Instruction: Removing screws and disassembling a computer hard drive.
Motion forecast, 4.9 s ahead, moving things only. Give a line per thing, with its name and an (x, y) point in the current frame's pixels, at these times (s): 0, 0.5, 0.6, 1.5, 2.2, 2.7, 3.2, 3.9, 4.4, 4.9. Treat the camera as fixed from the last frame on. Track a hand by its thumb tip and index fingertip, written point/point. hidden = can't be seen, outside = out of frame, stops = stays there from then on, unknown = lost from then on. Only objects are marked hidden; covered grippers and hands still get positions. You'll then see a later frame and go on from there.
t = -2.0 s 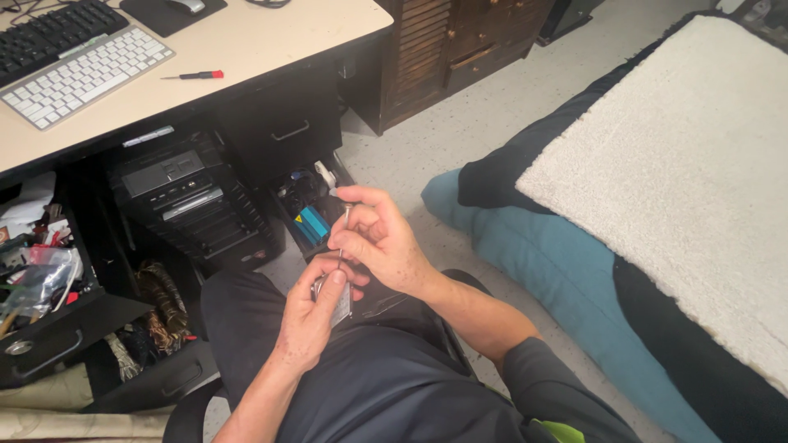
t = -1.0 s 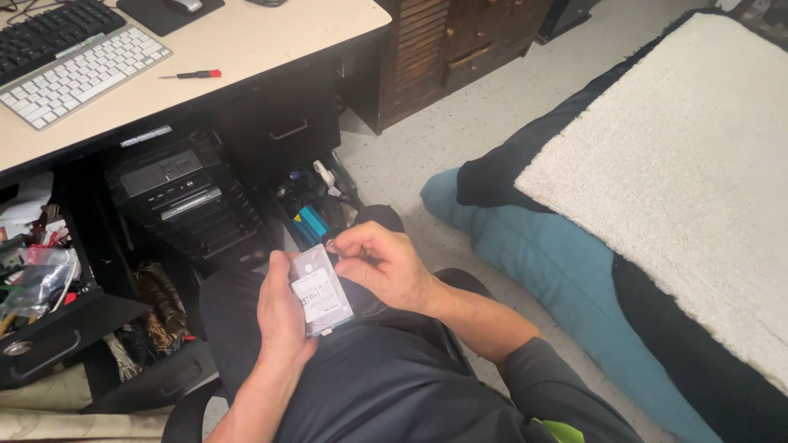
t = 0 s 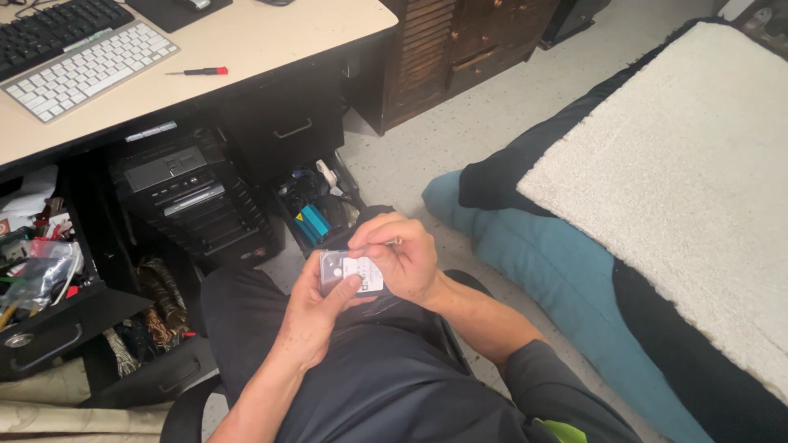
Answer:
2.5-inch Toshiba hard drive: (352, 273) (326, 259) (328, 260) (362, 291) (357, 298) (357, 299) (357, 300) (358, 301) (340, 283) (324, 273)
silver precision screwdriver: (379, 245) (367, 251) (369, 249) (376, 254) (370, 260) (370, 261) (368, 260) (370, 260) (375, 252) (364, 259)
left hand: (359, 281)/(352, 261) (330, 265)/(317, 259) (329, 267)/(317, 262) (360, 282)/(371, 270) (358, 284)/(377, 281) (358, 283)/(373, 277) (357, 284)/(371, 277) (357, 281)/(373, 277) (334, 274)/(347, 262) (332, 261)/(335, 247)
right hand: (371, 253)/(377, 235) (365, 257)/(371, 242) (367, 257)/(372, 243) (370, 263)/(373, 245) (363, 271)/(365, 254) (361, 272)/(365, 254) (359, 272)/(363, 254) (361, 271)/(365, 254) (370, 259)/(375, 244) (370, 262)/(373, 247)

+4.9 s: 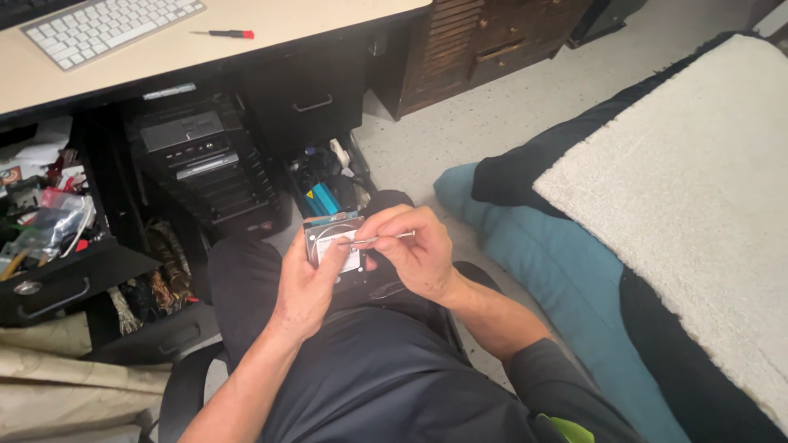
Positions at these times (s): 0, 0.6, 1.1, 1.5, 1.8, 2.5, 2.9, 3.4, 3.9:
2.5-inch Toshiba hard drive: (335, 250) (337, 250) (335, 235) (340, 237) (342, 238) (332, 229) (332, 229) (328, 235) (325, 240)
silver precision screwdriver: (379, 239) (392, 225) (406, 200) (398, 203) (399, 207) (390, 214) (384, 208) (382, 206) (373, 205)
left hand: (345, 239)/(348, 225) (345, 242)/(350, 225) (340, 231)/(345, 206) (346, 233)/(357, 212) (347, 233)/(359, 211) (344, 236)/(340, 205) (338, 234)/(323, 208) (334, 239)/(311, 216) (331, 240)/(311, 218)
right hand: (385, 243)/(389, 228) (391, 226)/(402, 213) (403, 199)/(417, 184) (397, 205)/(413, 191) (396, 208)/(412, 194) (374, 212)/(387, 205) (388, 205)/(388, 202) (387, 206)/(388, 201) (380, 204)/(378, 203)

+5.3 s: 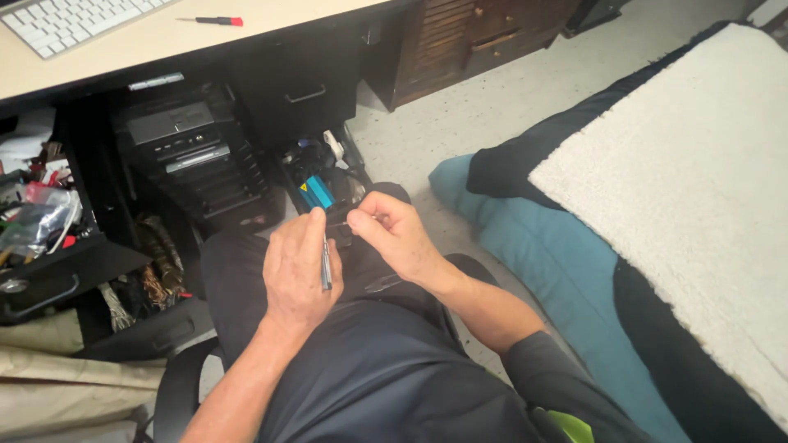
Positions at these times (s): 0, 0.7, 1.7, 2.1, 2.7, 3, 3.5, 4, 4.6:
2.5-inch Toshiba hard drive: (326, 256) (322, 247) (320, 239) (319, 239) (270, 221) (276, 215) (290, 223) (283, 220) (290, 232)
silver precision screwdriver: (364, 220) (349, 217) (365, 204) (366, 204) (375, 236) hidden hidden hidden hidden
left hand: (329, 239)/(317, 211) (329, 239)/(310, 217) (328, 234)/(301, 213) (329, 233)/(302, 212) (291, 212)/(271, 203) (291, 209)/(273, 193) (299, 215)/(284, 189) (293, 208)/(277, 183) (298, 217)/(286, 190)
right hand: (354, 218)/(356, 227) (359, 213)/(362, 223) (362, 203)/(367, 207) (364, 203)/(370, 205) (379, 235)/(379, 230) (382, 237)/(384, 231) (379, 241)/(381, 235) (383, 276)/(380, 257) (384, 283)/(385, 267)

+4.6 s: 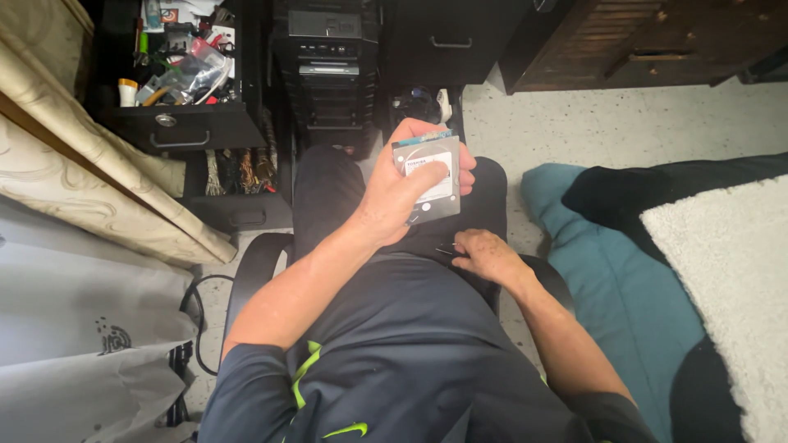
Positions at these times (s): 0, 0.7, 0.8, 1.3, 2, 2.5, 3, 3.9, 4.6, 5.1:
2.5-inch Toshiba hard drive: (428, 177) (434, 186) (435, 190) (433, 191) (432, 185) (431, 185) (431, 188) (440, 180) (443, 183) (449, 189)
small black-handled pliers: (453, 251) (499, 177) (503, 172) (501, 183) (492, 199) (488, 190) (494, 196) (491, 179) (494, 181) (486, 181)
left hand: (444, 166)/(443, 136) (451, 186)/(455, 160) (453, 191)/(456, 165) (448, 189)/(448, 167) (447, 187)/(447, 165) (447, 187)/(447, 163) (447, 190)/(446, 168) (454, 185)/(457, 160) stops
right hand: (456, 263)/(464, 248) (510, 188)/(506, 181) (510, 178)/(501, 175) (497, 186)/(483, 186) (478, 200)/(471, 202) (480, 196)/(470, 202) (477, 201)/(471, 199) (488, 186)/(483, 177) (487, 184)/(480, 175) (487, 187)/(480, 184)

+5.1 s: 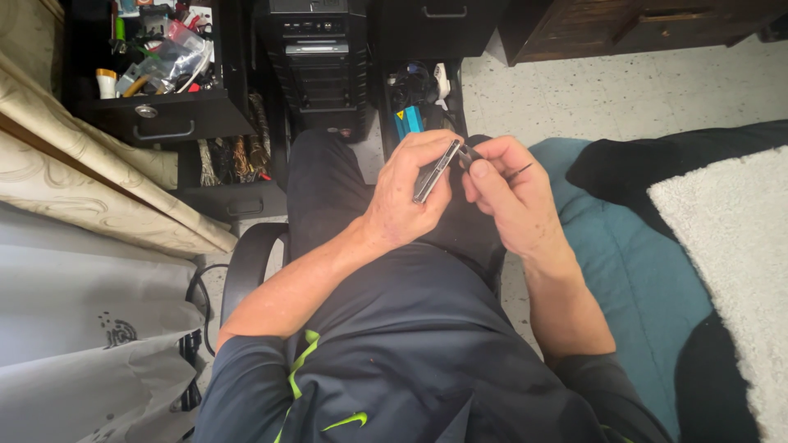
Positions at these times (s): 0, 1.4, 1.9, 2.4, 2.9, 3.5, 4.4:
2.5-inch Toshiba hard drive: (437, 171) (437, 172) (439, 171) (412, 181) (393, 180) (388, 182) (384, 179)
silver precision screwdriver: (518, 172) hidden (497, 212) hidden hidden hidden hidden
small black-handled pliers: (475, 160) (481, 166) (474, 160) (452, 165) (470, 150) (458, 163) (452, 160)
left hand: (448, 168)/(446, 138) (443, 174)/(444, 142) (445, 181)/(448, 149) (413, 185)/(428, 159) (400, 174)/(408, 145) (396, 174)/(406, 143) (394, 167)/(405, 137)
right hand: (478, 167)/(471, 163) (466, 161)/(476, 157) (479, 163)/(485, 154) (488, 167)/(467, 160) (465, 155)/(461, 147) (444, 164)/(441, 150) (439, 160)/(436, 145)

